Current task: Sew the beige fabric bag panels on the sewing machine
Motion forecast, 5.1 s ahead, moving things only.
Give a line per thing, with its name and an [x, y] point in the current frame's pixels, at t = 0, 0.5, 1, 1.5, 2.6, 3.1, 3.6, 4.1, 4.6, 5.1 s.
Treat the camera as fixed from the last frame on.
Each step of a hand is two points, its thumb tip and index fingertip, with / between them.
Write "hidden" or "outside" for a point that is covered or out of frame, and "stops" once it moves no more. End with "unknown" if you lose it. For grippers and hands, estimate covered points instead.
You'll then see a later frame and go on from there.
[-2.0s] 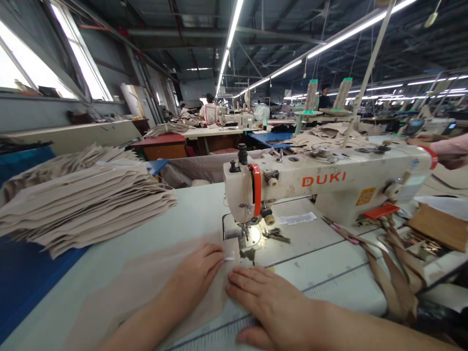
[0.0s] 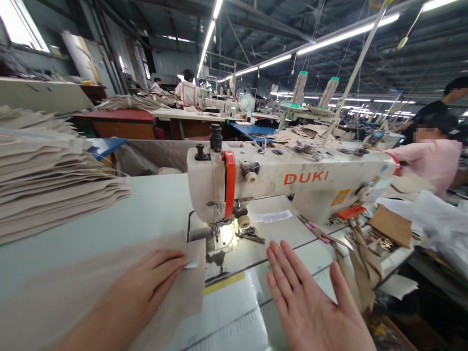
beige fabric bag panel: [91, 292] [80, 311] [68, 331] [67, 329] [76, 321] [84, 314] [78, 321] [106, 302] [116, 283] [118, 280]
small white label: [192, 262] [182, 271] [182, 282] [194, 269] [178, 266] [176, 265] [170, 272] [188, 256] [191, 242] [194, 240]
left hand: [178, 272]/[187, 267] [179, 270]/[190, 266] [180, 271]/[193, 274] [187, 266]/[198, 265] [189, 272]/[202, 272] [184, 274]/[200, 272] [183, 288]/[199, 271] [204, 275]/[216, 255] [208, 262]/[218, 245] [207, 260]/[217, 242]
right hand: [330, 257]/[282, 245] [332, 265]/[284, 252] outside/[208, 310] outside/[186, 314] outside/[192, 320] outside/[191, 316] [202, 283]/[204, 276] [218, 260]/[219, 262] [221, 253]/[221, 256] [220, 253]/[222, 257]

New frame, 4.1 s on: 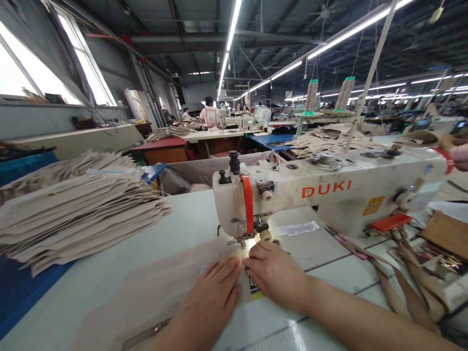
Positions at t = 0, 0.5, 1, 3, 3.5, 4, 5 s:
beige fabric bag panel: [161, 302] [168, 284] [170, 281] [52, 194] [70, 189] stops
small white label: [219, 266] [221, 257] [222, 255] hidden hidden hidden [98, 171]
left hand: [235, 285]/[244, 266] [237, 272]/[245, 256] [237, 270]/[244, 253] outside outside outside [211, 311]/[218, 276]

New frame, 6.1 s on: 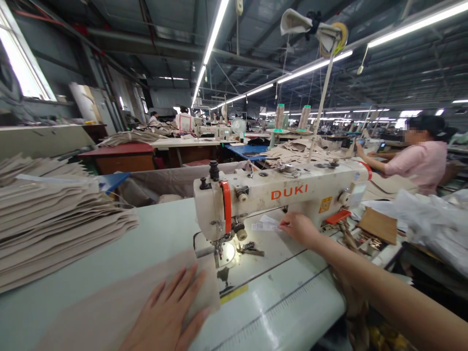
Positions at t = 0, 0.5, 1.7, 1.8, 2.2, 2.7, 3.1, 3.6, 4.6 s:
beige fabric bag panel: [128, 307] [112, 333] outside outside [113, 337] [124, 323] [122, 320] [122, 325] [140, 299]
small white label: [269, 223] [248, 257] [211, 277] [210, 274] [210, 280] [213, 280] [214, 281] [192, 281] [199, 267]
left hand: [205, 311]/[206, 275] [197, 309]/[203, 274] [201, 286]/[210, 284] [200, 282]/[209, 282] [201, 278]/[210, 285] unknown
right hand: [281, 226]/[281, 230] [262, 259]/[261, 265] [204, 272]/[206, 273] [212, 268]/[210, 270] [219, 316]/[213, 318] [220, 315]/[214, 318] [219, 316]/[214, 320] [219, 301]/[218, 287] [227, 270]/[228, 273]

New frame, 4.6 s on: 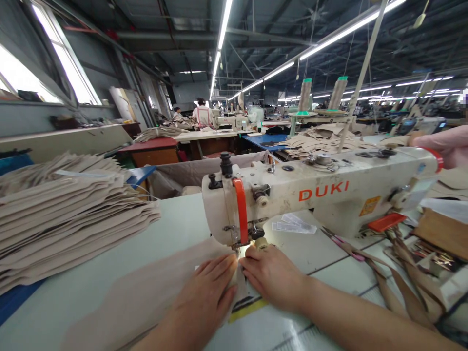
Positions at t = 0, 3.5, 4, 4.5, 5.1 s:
beige fabric bag panel: [157, 297] [30, 202] stops
left hand: [233, 285]/[239, 264] outside outside unknown

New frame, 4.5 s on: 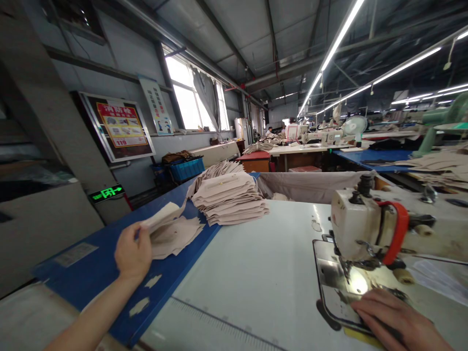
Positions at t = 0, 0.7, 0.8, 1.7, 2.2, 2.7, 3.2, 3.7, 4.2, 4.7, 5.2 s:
beige fabric bag panel: [157, 222] [253, 294] [260, 284] [272, 265] stops
small white label: hidden hidden hidden [434, 265] [436, 270] [446, 269] [447, 270] [439, 270] [435, 267] [439, 270] [434, 270]
left hand: [144, 225]/[146, 223] [311, 311]/[316, 307] [303, 302]/[305, 279] [316, 305]/[317, 273] [315, 303]/[318, 272] [316, 304]/[318, 273] [315, 304]/[316, 272] [311, 301]/[317, 273] [314, 304]/[317, 273] stops
right hand: [362, 312]/[352, 311] [364, 299]/[361, 310] [364, 302]/[367, 318] [460, 279]/outside outside outside/[462, 269] outside/[466, 277] outside [465, 281]/outside [463, 273]/outside [460, 276]/[467, 283]

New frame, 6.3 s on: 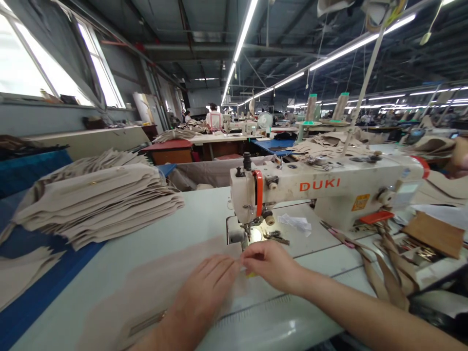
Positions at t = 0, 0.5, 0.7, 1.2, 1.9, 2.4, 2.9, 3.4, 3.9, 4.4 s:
beige fabric bag panel: [161, 297] [164, 294] [165, 293] [168, 288] [172, 281] [165, 289] [169, 283] [183, 265] [188, 255] [187, 260]
small white label: [241, 261] [236, 268] [222, 267] [222, 265] [223, 262] [209, 264] [210, 260] [219, 246] [220, 241] [220, 242]
left hand: [227, 280]/[246, 266] [224, 269]/[233, 274] [226, 272]/[236, 279] [232, 267]/[240, 273] [233, 265]/[242, 269] [230, 272]/[242, 270] [236, 279]/[243, 261] [243, 259]/[249, 247] [244, 254]/[251, 243] [244, 253]/[251, 242]
right hand: [242, 264]/[237, 272] [251, 300]/[242, 300] [249, 310]/[239, 304] [250, 308]/[241, 306] [250, 307]/[242, 306] [251, 288]/[246, 284] [248, 268]/[251, 269] [254, 251]/[255, 254] stops

